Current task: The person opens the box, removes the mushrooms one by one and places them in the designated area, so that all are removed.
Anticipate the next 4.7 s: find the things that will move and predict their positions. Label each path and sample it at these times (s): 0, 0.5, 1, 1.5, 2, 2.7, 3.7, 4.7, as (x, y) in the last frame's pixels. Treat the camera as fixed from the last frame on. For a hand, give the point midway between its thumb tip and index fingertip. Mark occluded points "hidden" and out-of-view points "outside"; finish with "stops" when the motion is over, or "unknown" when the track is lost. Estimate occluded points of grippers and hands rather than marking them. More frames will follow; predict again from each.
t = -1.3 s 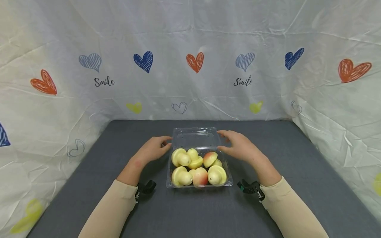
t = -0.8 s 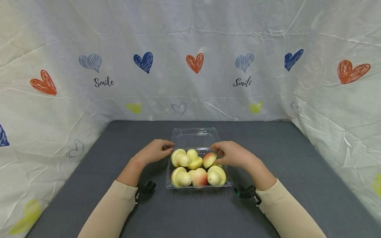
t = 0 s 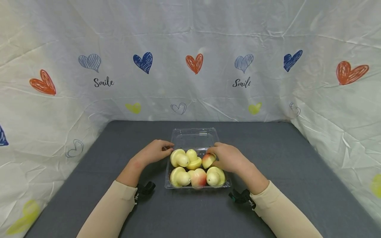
yellow toy mushroom with red-tinged cap: (210, 161) (211, 159) (213, 156) (215, 154) (220, 149) (230, 147) (230, 153) (229, 151)
right hand: (208, 160) (209, 159) (211, 156) (213, 153) (221, 147) (231, 144) (231, 149) (230, 145)

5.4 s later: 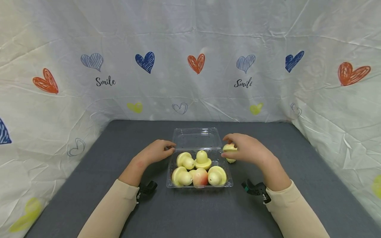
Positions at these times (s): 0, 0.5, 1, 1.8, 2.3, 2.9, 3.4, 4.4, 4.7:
yellow toy mushroom with red-tinged cap: (217, 176) (217, 176) (216, 178) (216, 180) (216, 181) (215, 180) (215, 176) (217, 170) (219, 166)
right hand: (221, 149) (215, 164) (220, 176) (226, 173) (224, 173) (221, 179) (218, 172) (219, 168) (218, 163)

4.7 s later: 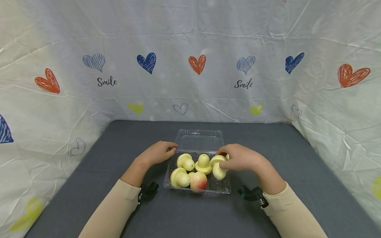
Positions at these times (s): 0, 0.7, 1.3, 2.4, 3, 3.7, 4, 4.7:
yellow toy mushroom with red-tinged cap: (219, 167) (231, 158) (241, 152) (248, 152) (246, 154) stops
right hand: (219, 163) (230, 154) (240, 149) (248, 148) (245, 150) (246, 149) (245, 148) (234, 146)

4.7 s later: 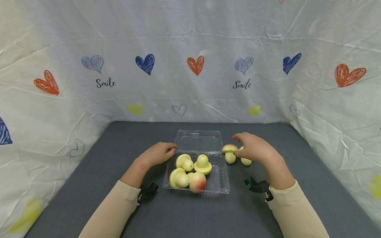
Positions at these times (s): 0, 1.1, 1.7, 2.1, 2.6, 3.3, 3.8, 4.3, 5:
yellow toy mushroom with red-tinged cap: (202, 165) (202, 165) (203, 166) (206, 168) (208, 167) (211, 168) (211, 170) (211, 169) (217, 162)
right hand: (232, 146) (209, 158) (202, 162) (202, 164) (203, 164) (206, 167) (209, 165) (209, 169) (216, 160)

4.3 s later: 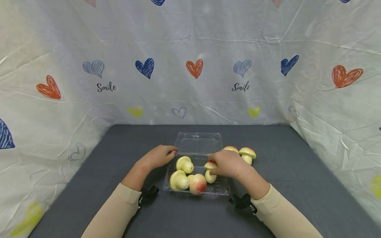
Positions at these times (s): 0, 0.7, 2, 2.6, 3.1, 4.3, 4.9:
yellow toy mushroom with red-tinged cap: (211, 171) (217, 164) (256, 149) (266, 155) (263, 157) stops
right hand: (209, 171) (215, 161) (255, 144) (264, 151) (263, 153) (253, 144) (238, 147)

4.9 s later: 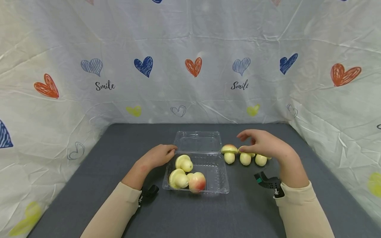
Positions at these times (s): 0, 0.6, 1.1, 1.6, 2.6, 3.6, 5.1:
yellow toy mushroom with red-tinged cap: (196, 182) (196, 182) (196, 182) (197, 183) (201, 185) (204, 180) (221, 165)
right hand: (237, 145) (220, 157) (204, 167) (192, 175) (195, 184) (204, 179) (220, 162)

